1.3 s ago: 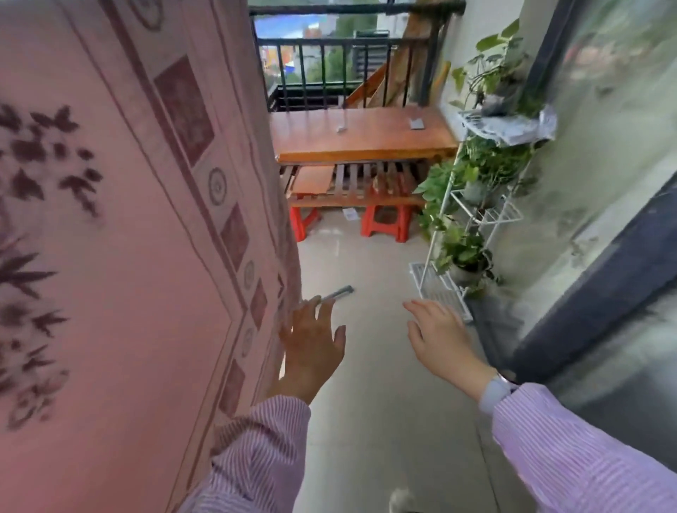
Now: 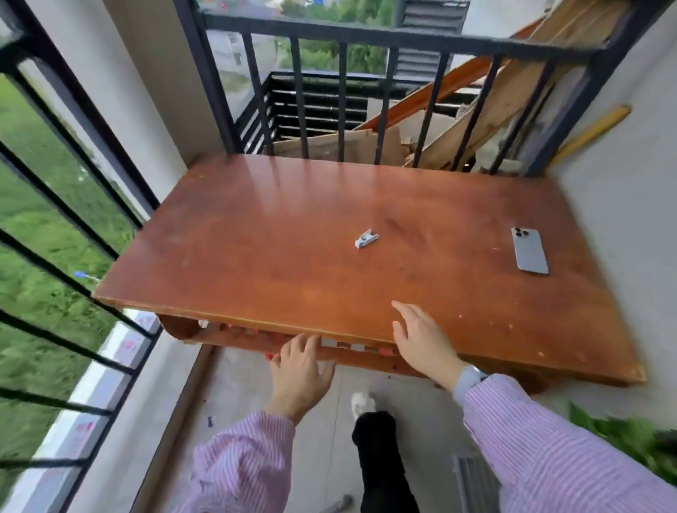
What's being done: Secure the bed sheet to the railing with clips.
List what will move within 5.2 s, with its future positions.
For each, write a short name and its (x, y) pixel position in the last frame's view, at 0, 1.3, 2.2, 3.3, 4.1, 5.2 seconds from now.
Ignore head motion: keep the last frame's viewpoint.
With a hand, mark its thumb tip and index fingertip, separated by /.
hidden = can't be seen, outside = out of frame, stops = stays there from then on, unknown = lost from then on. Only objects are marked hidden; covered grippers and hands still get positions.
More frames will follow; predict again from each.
small white clip: (366, 239) (236, 441) hidden hidden hidden hidden
left hand: (332, 357)/(317, 331) outside unknown
right hand: (395, 318)/(392, 297) (238, 456)/(231, 445) unknown

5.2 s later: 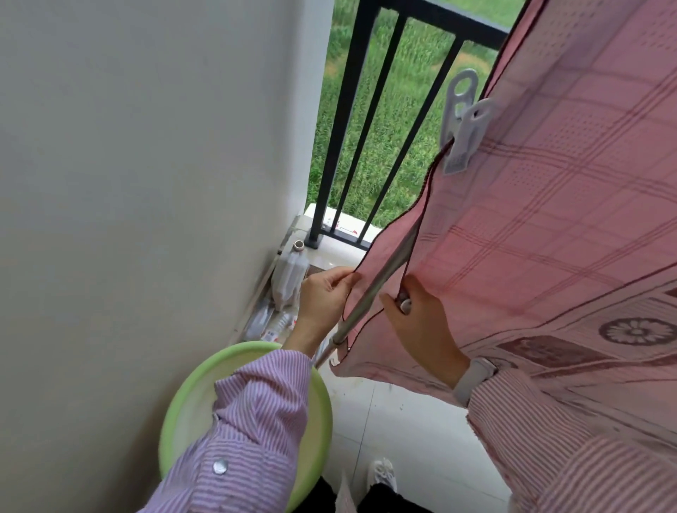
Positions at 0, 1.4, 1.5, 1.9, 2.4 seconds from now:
small white clip: (404, 304) (355, 289) (358, 284) (350, 277) (356, 298)
pink patterned bed sheet: (550, 233) (529, 251) (526, 247) (530, 235) (522, 237)
left hand: (356, 273)/(360, 271) (359, 308)/(358, 301) (352, 306)/(355, 299) (346, 306)/(350, 303) (348, 306)/(349, 305)
right hand: (382, 293)/(390, 296) (358, 304)/(362, 277) (359, 296)/(365, 275) (341, 283)/(341, 267) (337, 295)/(347, 286)

